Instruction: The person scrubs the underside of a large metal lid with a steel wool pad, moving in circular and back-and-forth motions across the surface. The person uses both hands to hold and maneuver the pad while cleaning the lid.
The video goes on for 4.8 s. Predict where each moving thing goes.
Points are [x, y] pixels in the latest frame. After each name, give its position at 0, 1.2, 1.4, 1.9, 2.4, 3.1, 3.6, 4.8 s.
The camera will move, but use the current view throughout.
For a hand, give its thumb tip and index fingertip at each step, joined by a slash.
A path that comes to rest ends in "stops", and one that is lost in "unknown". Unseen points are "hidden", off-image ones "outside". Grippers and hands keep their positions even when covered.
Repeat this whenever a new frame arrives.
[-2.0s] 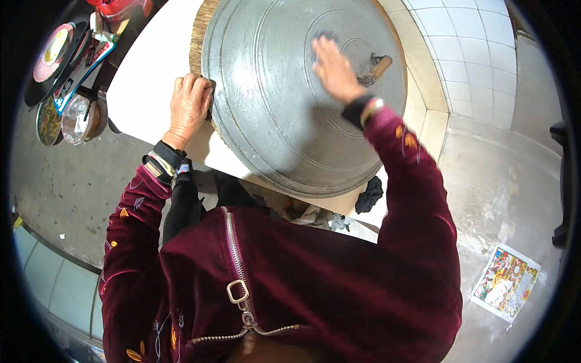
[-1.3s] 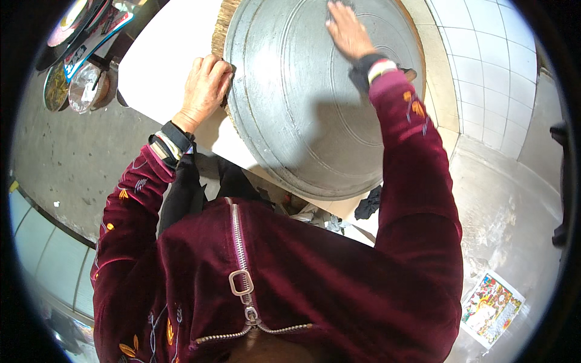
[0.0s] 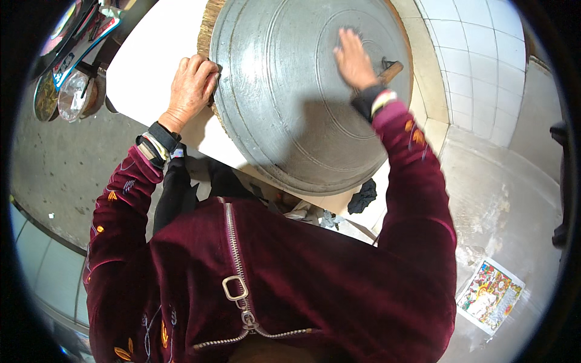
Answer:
steel wool pad: [350, 38] [267, 80] [279, 38] [288, 5] outside outside outside [242, 19]
right hand: [336, 52]/[342, 32] [275, 107]/[256, 88] [284, 69]/[269, 48] [295, 26]/[287, 7] outside outside outside [241, 45]/[230, 19]

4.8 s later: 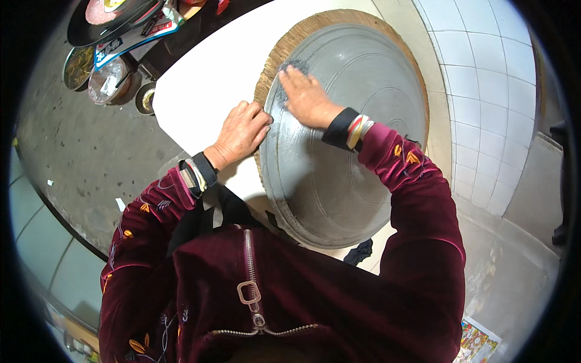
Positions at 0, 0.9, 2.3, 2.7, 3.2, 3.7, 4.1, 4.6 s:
steel wool pad: [294, 73] [276, 63] [278, 62] [281, 150] [295, 107] [357, 178] [348, 159] [327, 165]
left hand: [265, 128]/[268, 122] [257, 149]/[260, 143] [253, 162]/[262, 155] [247, 162]/[258, 156] [246, 159]/[255, 157] [250, 160]/[257, 159] [243, 151]/[249, 152] [237, 144]/[239, 143]
right hand: [288, 98]/[283, 70] [269, 84]/[266, 65] [269, 83]/[265, 64] [276, 172]/[272, 153] [282, 130]/[285, 108] [342, 177]/[358, 167] [334, 168]/[347, 153] [309, 182]/[322, 167]

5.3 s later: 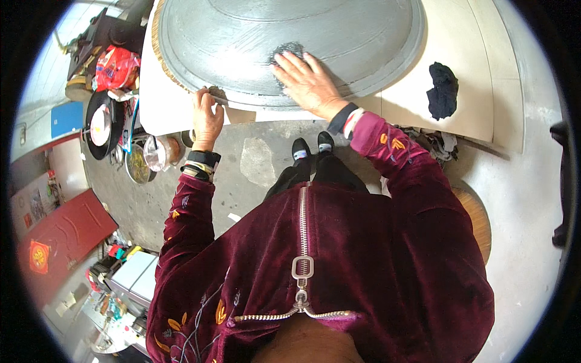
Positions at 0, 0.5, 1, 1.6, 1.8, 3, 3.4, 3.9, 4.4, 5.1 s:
steel wool pad: [289, 58] [258, 46] [369, 25] outside outside outside [411, 19] outside outside outside
left hand: [216, 106]/[212, 103] [223, 104]/[217, 99] [222, 103]/[217, 96] [219, 108]/[215, 97] [247, 85]/[243, 63] [301, 82]/[287, 37] [295, 83]/[284, 37] [301, 83]/[285, 39] [307, 83]/[293, 38] [311, 83]/[298, 36]
right hand: [290, 87]/[277, 64] [260, 73]/[246, 54] [348, 31]/[349, 10] outside [335, 25]/[325, 3] outside [402, 26]/[399, 5] outside outside outside

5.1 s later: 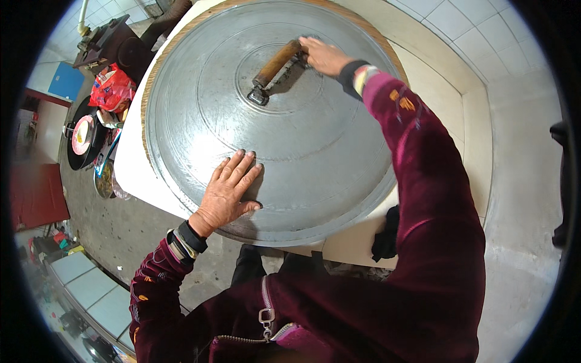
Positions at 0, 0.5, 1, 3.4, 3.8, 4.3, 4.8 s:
steel wool pad: [311, 49] [328, 69] [328, 73] [250, 65] [270, 32] [246, 67] [246, 68]
left hand: [257, 212]/[259, 166] [259, 213]/[260, 166] [258, 212]/[260, 167] [232, 80]/[240, 70] [259, 50]/[269, 40] [227, 89]/[242, 73] [230, 93]/[244, 79]
right hand: [308, 60]/[298, 45] [328, 80]/[314, 61] [330, 87]/[317, 69] [312, 189]/[314, 165] stops

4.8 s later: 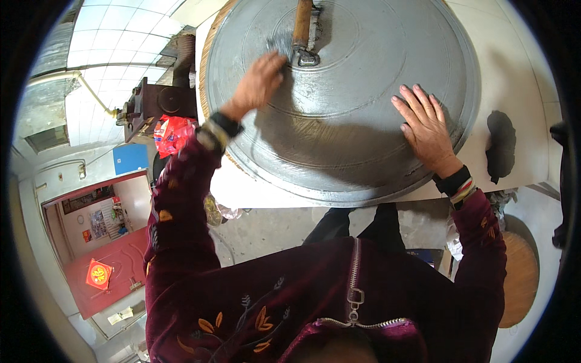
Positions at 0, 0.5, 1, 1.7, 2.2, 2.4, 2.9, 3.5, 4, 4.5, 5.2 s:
steel wool pad: [280, 47] [271, 26] [384, 63] [364, 84] [284, 119] [382, 102] [247, 80] [245, 83] [363, 148] [365, 152] [293, 170]
left hand: [280, 75]/[285, 56] [276, 51]/[277, 39] [367, 96]/[384, 78] [341, 117]/[359, 99] [276, 149]/[290, 132] [349, 130]/[367, 115] [253, 104]/[252, 89] [253, 107]/[252, 92] [346, 174]/[354, 165] [353, 172]/[359, 167] [300, 183]/[298, 182]
right hand: [406, 124]/[396, 99] [406, 123]/[396, 99] [405, 137]/[405, 111] [407, 150]/[408, 126] [409, 149]/[409, 126] stops

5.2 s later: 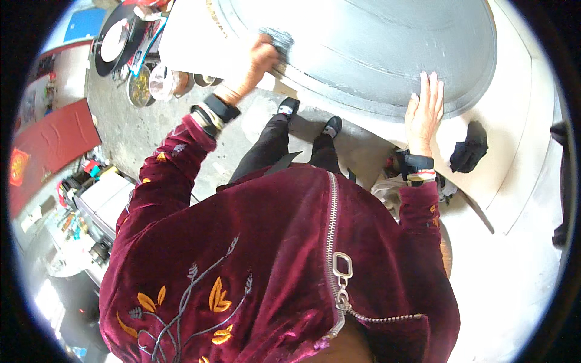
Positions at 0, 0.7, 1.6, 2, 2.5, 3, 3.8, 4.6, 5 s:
steel wool pad: [277, 44] hidden [402, 108] [382, 111] [428, 108] [397, 110] [303, 88] [232, 9] outside
large round metal lid: [365, 38] [365, 38] [365, 38] [375, 51] [371, 58] [371, 58] [352, 12] outside outside
left hand: [276, 60]/[275, 58] outside [385, 115]/[392, 112] [340, 86]/[343, 78] [323, 85]/[323, 79] [322, 85]/[323, 79] [282, 80]/[293, 83] [249, 41]/[247, 40] [251, 41]/[246, 39]
right hand: [412, 95]/[423, 74] [423, 100]/[432, 77] [397, 113]/[400, 94] [378, 117]/[383, 106] [426, 109]/[432, 107] [403, 108]/[407, 108] [319, 87]/[306, 78] [243, 14]/[246, 7] outside

